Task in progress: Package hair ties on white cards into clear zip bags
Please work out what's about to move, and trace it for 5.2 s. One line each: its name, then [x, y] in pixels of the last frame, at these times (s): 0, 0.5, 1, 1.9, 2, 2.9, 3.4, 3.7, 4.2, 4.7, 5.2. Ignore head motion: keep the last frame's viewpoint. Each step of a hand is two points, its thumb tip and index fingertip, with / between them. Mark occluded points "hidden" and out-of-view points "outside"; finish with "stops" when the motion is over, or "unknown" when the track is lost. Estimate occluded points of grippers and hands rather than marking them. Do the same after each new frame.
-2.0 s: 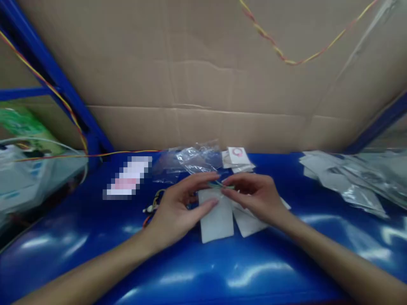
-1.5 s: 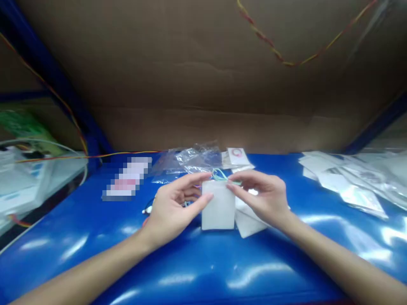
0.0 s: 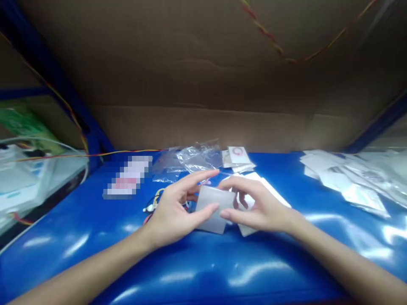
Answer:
clear zip bag with white card: [214, 210] [216, 209] [215, 213] [214, 209] [214, 209] [217, 204] [218, 204] [220, 202] [218, 201] [219, 201] [224, 196]
left hand: [217, 205]/[218, 174] [214, 200]/[218, 175] [214, 202]/[220, 177] [211, 185]/[196, 156] [211, 185]/[196, 158] [203, 188]/[211, 192] [205, 188]/[214, 193] [203, 184]/[210, 181] [217, 191]/[216, 193] [215, 189]/[216, 189] [220, 191]/[222, 185]
right hand: [221, 219]/[216, 196] [222, 205]/[221, 200] [221, 206]/[215, 198] [227, 187]/[226, 162] [225, 188]/[223, 170] [229, 185]/[229, 175] [222, 191]/[220, 186] [224, 190]/[224, 188] [222, 194]/[228, 195] [225, 187]/[225, 192] [229, 183]/[231, 179]

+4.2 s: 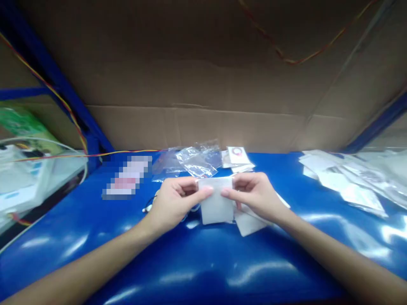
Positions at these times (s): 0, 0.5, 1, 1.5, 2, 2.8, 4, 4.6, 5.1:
clear zip bag with white card: [216, 200] [217, 200] [222, 195] [229, 179] [210, 176] [240, 152] [247, 149] stops
green hair tie: hidden hidden hidden [230, 181] [214, 177] [242, 150] hidden [247, 149] [247, 149]
clear zip bag: hidden hidden hidden hidden hidden hidden [227, 156] [225, 195] [214, 198]
left hand: [215, 190]/[215, 192] [214, 188]/[214, 189] [218, 190]/[220, 184] [210, 180]/[205, 180] [203, 173]/[199, 181] [209, 199]/[213, 200] [223, 219]/[234, 191] [218, 188]/[219, 173] [209, 177]/[204, 170]
right hand: [221, 194]/[227, 195] [223, 186]/[223, 191] [228, 182]/[230, 179] [230, 178]/[223, 173] [224, 186]/[221, 168] [251, 157]/[245, 155] [247, 157]/[237, 150] [230, 188]/[228, 173] [238, 211]/[235, 183]

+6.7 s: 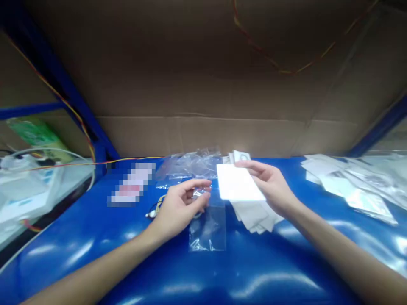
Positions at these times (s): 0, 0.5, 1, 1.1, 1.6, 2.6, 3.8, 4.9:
clear zip bag: [208, 222] [208, 221] [205, 227] [205, 227] [204, 242] [216, 208] [215, 205] [183, 169]
white card: [240, 183] [231, 169] [232, 171] [231, 175] [226, 189] [216, 208] [215, 205] [183, 169]
left hand: [213, 195]/[211, 184] [214, 195]/[212, 185] [214, 201]/[210, 182] [214, 202]/[210, 183] [218, 210]/[221, 189] [212, 196]/[213, 171] [198, 185]/[201, 183] [172, 151]/[168, 149]
right hand: [240, 175]/[235, 167] [240, 174]/[239, 173] [244, 168]/[249, 155] [244, 169]/[246, 156] [238, 177]/[234, 163] [223, 199]/[215, 183] [225, 185]/[220, 181] [211, 224]/[197, 220]

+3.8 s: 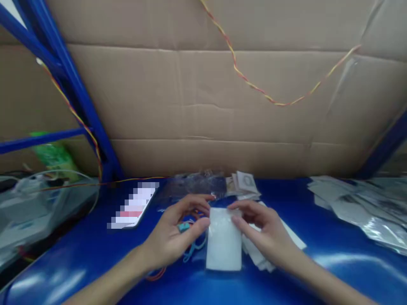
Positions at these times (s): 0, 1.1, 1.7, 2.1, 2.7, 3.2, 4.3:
clear zip bag: [224, 239] [191, 197] [218, 250] [218, 265] [222, 271] [222, 279] [226, 272]
white card: [224, 239] [191, 197] [218, 252] [218, 267] [222, 273] [222, 282] [226, 274]
light blue hair tie: hidden [207, 239] [235, 200] [234, 205] [233, 210] [232, 216] [226, 217]
left hand: [207, 217]/[210, 214] [183, 180]/[178, 177] [219, 220]/[215, 214] [225, 229]/[223, 229] [227, 240]/[225, 222] [232, 250]/[227, 226] [230, 248]/[221, 212]
right hand: [233, 217]/[228, 211] [219, 261]/[204, 254] [242, 204]/[238, 203] [240, 211]/[239, 195] [235, 224]/[237, 220] [232, 228]/[235, 226] [232, 240]/[224, 237]

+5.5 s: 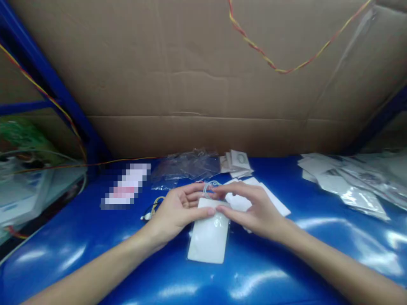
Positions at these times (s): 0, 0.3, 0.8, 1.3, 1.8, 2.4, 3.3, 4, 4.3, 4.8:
clear zip bag: [210, 230] [211, 232] [213, 237] [213, 228] [217, 239] [216, 241] [211, 243] [205, 221] [207, 212] [213, 208]
white card: [210, 231] [211, 234] [213, 238] [213, 230] [217, 242] [216, 244] [211, 245] [205, 221] [207, 213] [213, 210]
light blue hair tie: [211, 188] [209, 191] [214, 194] [216, 189] [215, 199] [212, 200] hidden hidden hidden hidden
left hand: [219, 211]/[214, 187] [220, 211]/[215, 191] [221, 215]/[214, 189] [219, 211]/[212, 186] [210, 189]/[215, 195] [210, 192]/[213, 198] [210, 190]/[213, 196] [200, 185]/[212, 185] [214, 197]/[211, 193] [208, 189]/[210, 191]
right hand: [220, 209]/[212, 194] [224, 208]/[210, 191] [221, 211]/[212, 186] [227, 192]/[225, 186] [226, 196]/[223, 193] [221, 197]/[221, 200] [214, 229]/[211, 217] [217, 206]/[217, 212] [222, 201]/[224, 174] [224, 190]/[220, 182]

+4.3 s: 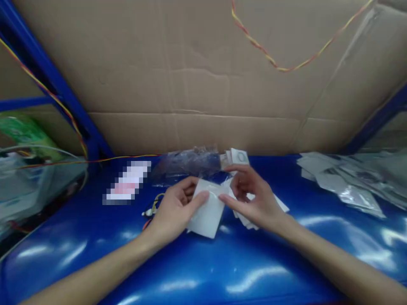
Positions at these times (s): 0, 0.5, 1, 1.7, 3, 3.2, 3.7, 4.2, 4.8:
clear zip bag: [207, 208] [213, 204] [216, 211] [215, 207] [219, 200] [222, 197] [221, 181] [216, 191] [239, 151]
white card: [207, 208] [213, 206] [216, 212] [215, 208] [219, 201] [222, 198] [221, 181] [216, 191] [239, 151]
light blue hair tie: hidden hidden hidden hidden hidden hidden hidden [216, 187] [239, 148]
left hand: [215, 193]/[211, 190] [209, 185]/[210, 187] [206, 187]/[207, 185] [203, 191]/[206, 196] [208, 190]/[216, 193] [210, 189]/[216, 201] [213, 204]/[226, 186] [204, 181]/[197, 201] [213, 204]/[213, 212]
right hand: [222, 197]/[224, 171] [224, 186]/[221, 179] [229, 186]/[224, 183] [219, 194]/[218, 188] [226, 185]/[227, 173] [229, 182]/[237, 181] [224, 195]/[214, 183] [221, 191]/[213, 188] [248, 158]/[245, 156]

